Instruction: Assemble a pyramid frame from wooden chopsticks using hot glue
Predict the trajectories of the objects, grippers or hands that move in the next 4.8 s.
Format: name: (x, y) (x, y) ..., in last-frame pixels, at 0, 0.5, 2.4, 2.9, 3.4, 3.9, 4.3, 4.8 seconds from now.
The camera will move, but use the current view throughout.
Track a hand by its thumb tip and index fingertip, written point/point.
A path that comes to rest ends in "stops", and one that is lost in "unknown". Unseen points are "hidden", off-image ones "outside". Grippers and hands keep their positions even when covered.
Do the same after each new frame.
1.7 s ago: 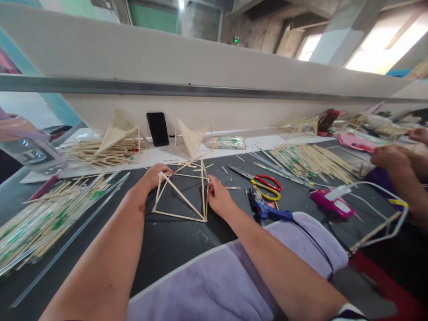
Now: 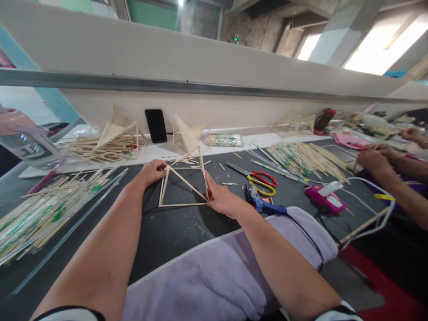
left hand: (168, 172)/(167, 170) (165, 176)/(168, 172) (162, 172)/(166, 174) (160, 173)/(164, 175) (160, 173)/(165, 175) (158, 172)/(165, 175) stops
right hand: (211, 203)/(204, 172) (212, 203)/(203, 174) (236, 201)/(234, 189) (217, 200)/(215, 202) stops

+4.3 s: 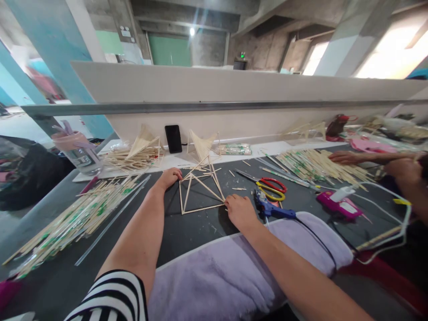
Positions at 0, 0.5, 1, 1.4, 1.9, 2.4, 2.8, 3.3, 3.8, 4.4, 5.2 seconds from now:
left hand: (176, 178)/(181, 181) (176, 179)/(182, 180) (173, 182)/(182, 180) (173, 181)/(181, 180) (173, 180)/(181, 180) (173, 180)/(181, 180) (174, 180)/(180, 181) (179, 175)/(183, 178) (207, 174)/(207, 172) (179, 173)/(178, 176) (177, 184)/(178, 183)

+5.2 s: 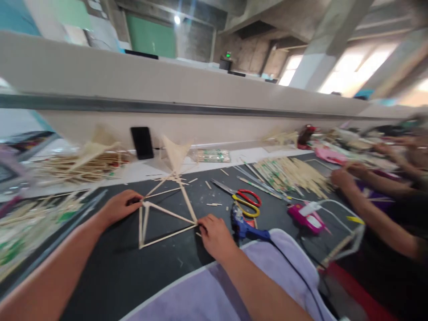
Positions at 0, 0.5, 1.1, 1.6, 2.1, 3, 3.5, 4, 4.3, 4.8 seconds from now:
right hand: (204, 228)/(197, 227) (205, 227)/(197, 226) (204, 225)/(199, 223) (202, 223)/(200, 223) (202, 223)/(200, 224) (207, 224)/(203, 226) (207, 220)/(206, 223) (206, 223)/(206, 224) (206, 222)/(206, 221) (200, 222)/(202, 222)

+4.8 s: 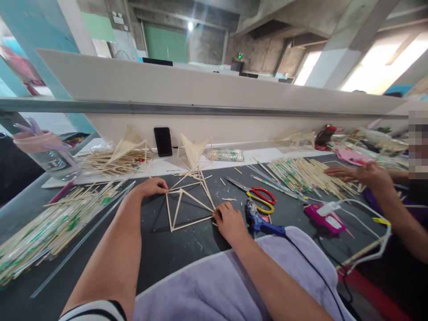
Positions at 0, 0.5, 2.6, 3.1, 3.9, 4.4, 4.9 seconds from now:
wooden chopstick pyramid frame: (188, 202) (188, 202) (195, 196) stops
pair of wooden chopsticks: hidden hidden hidden (225, 190) (229, 195) (251, 201) (254, 204)
clear and green plastic chopstick wrapper: hidden hidden hidden (235, 186) (221, 204) (239, 214) (216, 260)
left hand: (168, 192)/(167, 191) (167, 192)/(166, 191) (109, 180)/(99, 183) (215, 200)/(213, 206) (214, 212)/(215, 222) (220, 239)/(220, 247) (221, 282)/(229, 280)
right hand: (215, 213)/(217, 213) (216, 213)/(216, 214) (222, 208)/(223, 201) (249, 187)/(239, 179) (241, 184)/(232, 187) (274, 176)/(268, 178) (267, 175)/(260, 178)

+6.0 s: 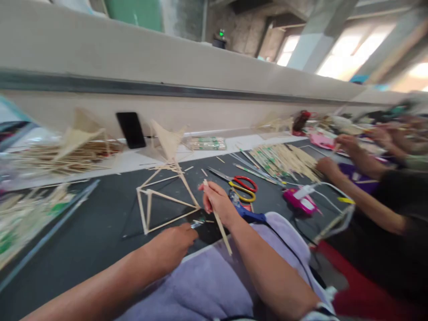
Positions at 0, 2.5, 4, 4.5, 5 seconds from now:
clear and green plastic chopstick wrapper: (196, 225) hidden (89, 168) stops
right hand: (207, 186)/(203, 190) (209, 183)/(205, 187) (198, 197)/(198, 194) (194, 201)/(193, 196) (202, 189)/(198, 191)

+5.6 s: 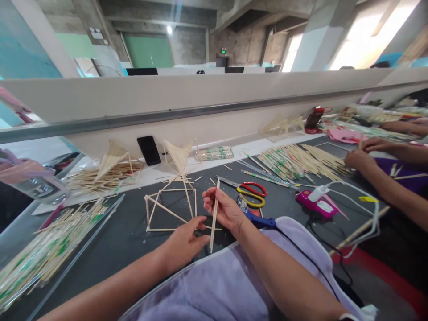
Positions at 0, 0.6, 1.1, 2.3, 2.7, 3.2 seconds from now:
wooden chopstick pyramid frame: (172, 207) (172, 207) (172, 207) (173, 200) (178, 209) (181, 210)
pair of wooden chopsticks: (215, 215) (214, 213) (220, 210) (215, 212) (219, 210) (223, 210)
left hand: (208, 236)/(208, 220) (212, 230)/(209, 237) (188, 224)/(186, 227) (176, 214)/(175, 220) (171, 228)/(170, 237) (167, 225)/(168, 228)
right hand: (216, 191)/(210, 192) (215, 189)/(210, 189) (219, 187)/(218, 192) (215, 192)/(213, 189) (221, 187)/(218, 187) (222, 188)/(221, 189)

